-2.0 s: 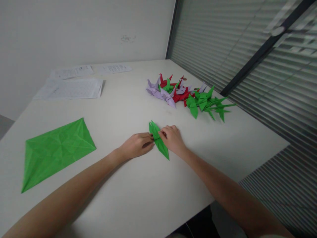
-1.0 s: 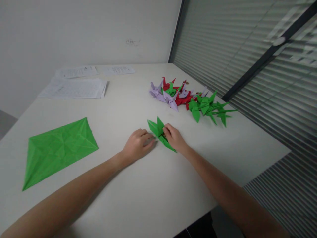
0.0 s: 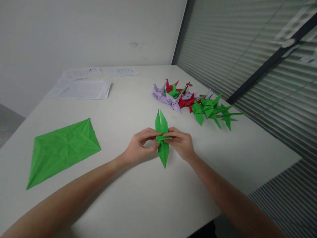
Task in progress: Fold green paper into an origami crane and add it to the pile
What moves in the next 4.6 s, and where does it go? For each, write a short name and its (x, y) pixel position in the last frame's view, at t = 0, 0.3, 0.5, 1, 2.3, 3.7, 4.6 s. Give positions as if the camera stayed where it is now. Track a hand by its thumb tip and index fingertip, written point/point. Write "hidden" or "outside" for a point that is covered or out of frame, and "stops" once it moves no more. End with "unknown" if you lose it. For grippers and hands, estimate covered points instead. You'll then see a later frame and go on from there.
partly folded green paper crane: (162, 138) (161, 138) (161, 139) (162, 138) (161, 138) (156, 144) (157, 146)
left hand: (160, 144)/(163, 136) (160, 139)/(162, 140) (160, 139)/(161, 140) (160, 139)/(161, 140) (157, 141)/(161, 140) (154, 143)/(150, 145) (153, 142)/(149, 142)
right hand: (164, 141)/(164, 137) (163, 136)/(165, 139) (163, 135)/(165, 138) (164, 137)/(165, 140) (165, 139)/(160, 139) (156, 142)/(159, 144) (157, 138)/(160, 142)

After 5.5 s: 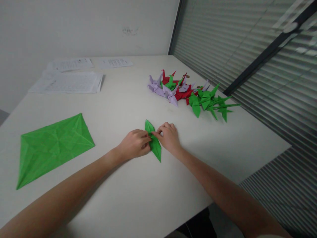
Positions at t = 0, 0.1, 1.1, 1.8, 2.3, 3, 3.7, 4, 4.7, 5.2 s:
partly folded green paper crane: (154, 140) (154, 140) (153, 140) (154, 140) (152, 136) (151, 130) (156, 123) (156, 123) (155, 126) (153, 129)
left hand: (149, 143)/(152, 142) (148, 142)/(152, 142) (148, 140)/(146, 143) (146, 141)/(151, 139) (149, 137)/(150, 136) (149, 127)/(141, 120) (156, 134)/(155, 133) (158, 133)/(149, 129) (157, 133)/(152, 133) (154, 131)/(153, 131)
right hand: (152, 131)/(157, 135) (152, 131)/(157, 136) (157, 143)/(152, 140) (154, 138)/(150, 132) (156, 134)/(153, 132) (162, 134)/(152, 129) (160, 131)/(160, 132) (159, 130)/(166, 126) (156, 132)/(157, 135) (154, 136)/(159, 140)

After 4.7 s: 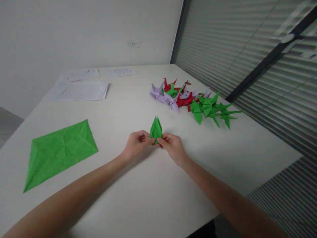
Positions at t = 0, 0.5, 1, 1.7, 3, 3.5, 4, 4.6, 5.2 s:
partly folded green paper crane: (156, 132) (154, 136) (154, 141) (155, 132) (154, 131) (155, 132) (155, 136) (153, 140) (151, 143)
left hand: (158, 139)/(153, 140) (155, 137)/(154, 137) (157, 139)/(154, 143) (159, 143)/(151, 145) (157, 141)/(157, 138) (155, 142)/(153, 139) (156, 142)/(154, 135) (152, 134)/(149, 131) (153, 136)/(151, 136)
right hand: (157, 138)/(158, 142) (155, 142)/(160, 146) (155, 140)/(162, 150) (156, 140)/(163, 146) (155, 141)/(157, 137) (158, 138)/(158, 138) (156, 139)/(156, 139) (155, 143)/(157, 130) (152, 146)/(153, 141)

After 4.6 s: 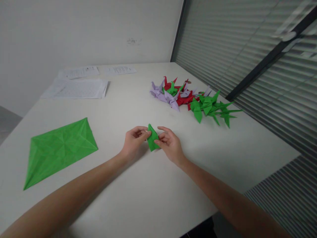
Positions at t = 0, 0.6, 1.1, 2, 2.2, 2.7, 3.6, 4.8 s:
partly folded green paper crane: (153, 138) (151, 141) (153, 143) (158, 141) (158, 142) (158, 145) (155, 145) (156, 133)
left hand: (152, 132)/(149, 130) (153, 135)/(151, 134) (156, 139)/(155, 130) (154, 136)/(153, 137) (155, 137)/(154, 138) (157, 141)/(158, 141) (154, 134)/(151, 134) (158, 142)/(154, 136)
right hand: (155, 141)/(157, 128) (152, 144)/(153, 139) (152, 146)/(152, 143) (162, 142)/(157, 138) (160, 144)/(158, 138) (158, 140)/(157, 141) (156, 141)/(156, 142) (155, 143)/(160, 144)

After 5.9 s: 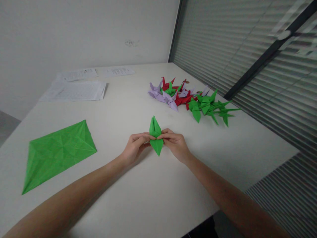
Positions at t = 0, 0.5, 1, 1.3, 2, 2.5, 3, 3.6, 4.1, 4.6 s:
left hand: (153, 137)/(154, 140) (158, 142)/(156, 131) (156, 142)/(155, 134) (156, 141)/(150, 128) (157, 142)/(152, 133) (157, 143)/(157, 136) (154, 138)/(149, 129) (157, 140)/(153, 136) (155, 140)/(154, 137) (156, 140)/(153, 135)
right hand: (160, 140)/(158, 139) (158, 140)/(162, 130) (156, 140)/(157, 138) (156, 140)/(158, 139) (155, 142)/(162, 144) (157, 139)/(158, 140) (158, 138)/(160, 129) (158, 138)/(161, 136) (158, 140)/(157, 137) (157, 139)/(160, 131)

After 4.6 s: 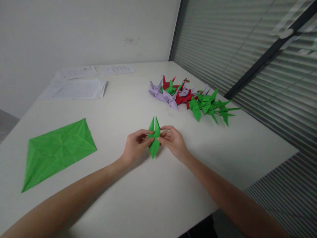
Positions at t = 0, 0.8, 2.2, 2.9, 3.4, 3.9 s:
partly folded green paper crane: (155, 138) (156, 139) (150, 154) (149, 161) (149, 159) (149, 156)
left hand: (156, 139)/(154, 134) (157, 139)/(154, 142) (159, 140)/(157, 145) (163, 146)/(159, 152) (161, 143)/(157, 147) (160, 139)/(156, 145)
right hand: (157, 138)/(160, 131) (156, 138)/(159, 143) (160, 139)/(158, 138) (163, 146)/(161, 147) (161, 141)/(161, 145) (161, 140)/(159, 142)

